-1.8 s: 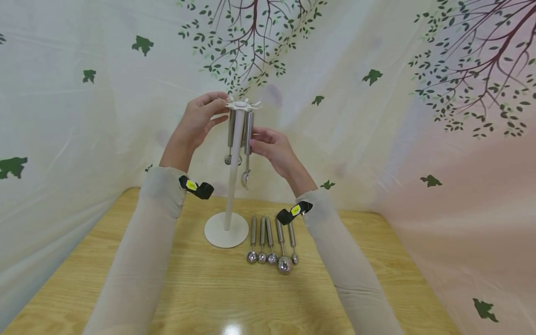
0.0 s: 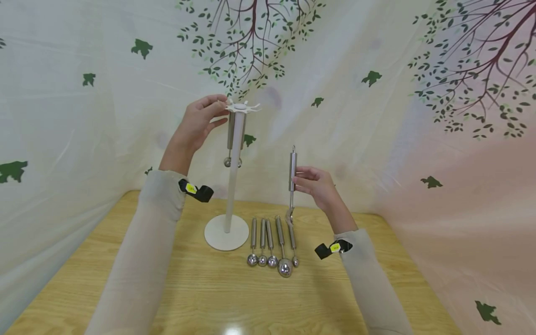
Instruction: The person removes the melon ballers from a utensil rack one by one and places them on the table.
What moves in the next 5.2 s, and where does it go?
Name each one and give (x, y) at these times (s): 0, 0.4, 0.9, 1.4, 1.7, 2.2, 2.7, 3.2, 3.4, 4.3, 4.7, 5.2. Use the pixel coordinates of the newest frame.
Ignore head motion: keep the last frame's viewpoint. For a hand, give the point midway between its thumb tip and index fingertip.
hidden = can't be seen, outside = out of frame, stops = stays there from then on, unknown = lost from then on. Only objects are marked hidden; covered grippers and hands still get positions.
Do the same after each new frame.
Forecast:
large steel scoop: (292, 185) (299, 203) (303, 221) (305, 234) (305, 238) (304, 240) (305, 243) (304, 245) stops
right hand: (295, 174) (300, 191) (303, 208) (305, 220) (304, 223) (303, 227) (305, 228) (302, 230) stops

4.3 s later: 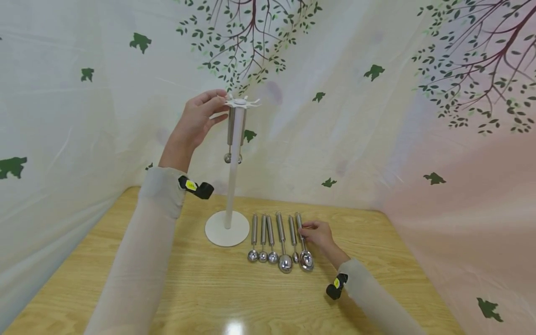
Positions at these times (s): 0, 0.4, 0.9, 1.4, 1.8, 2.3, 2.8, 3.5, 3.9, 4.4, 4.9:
right hand: (302, 229) (301, 230) (302, 230) (303, 226) (301, 217) (283, 183) (269, 154) (258, 129) stops

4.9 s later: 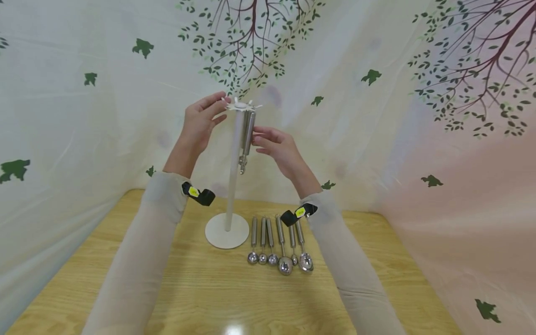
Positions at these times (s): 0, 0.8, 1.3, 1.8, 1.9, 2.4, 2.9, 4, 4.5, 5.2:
small oval steel melon baller: (249, 141) (250, 144) (252, 146) (256, 145) (256, 144) (259, 141) (267, 147) (296, 193) (306, 210) (312, 226)
right hand: (255, 134) (254, 135) (254, 136) (258, 136) (258, 135) (260, 131) (268, 139) (297, 185) (308, 202) (313, 218)

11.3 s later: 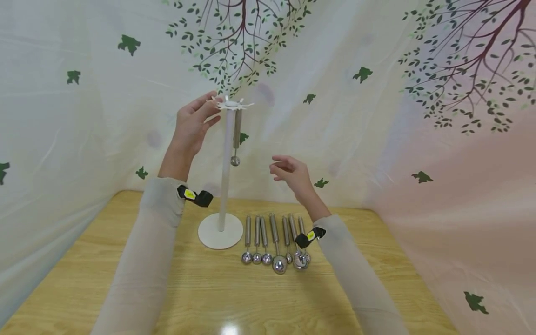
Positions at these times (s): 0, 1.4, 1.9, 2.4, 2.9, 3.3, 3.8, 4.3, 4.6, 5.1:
small round steel melon baller: (237, 138) (236, 137) (237, 140) (237, 141) (239, 140) (238, 140) (240, 140) (246, 135) (253, 137) (273, 150)
right hand: (273, 162) (241, 132) (240, 133) (238, 134) (240, 131) (239, 130) (241, 131) (247, 128) (254, 131) (274, 144)

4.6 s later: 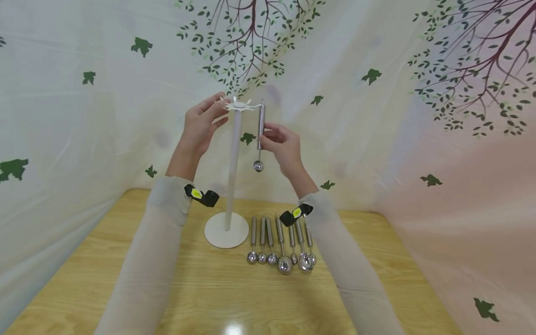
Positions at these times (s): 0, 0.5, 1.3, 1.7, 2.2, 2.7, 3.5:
small round steel melon baller: (260, 138) (280, 151) (309, 178) (317, 199) (321, 214) (322, 228) (321, 239)
right hand: (262, 132) (281, 145) (311, 175) (318, 193) (322, 208) (324, 221) (321, 231)

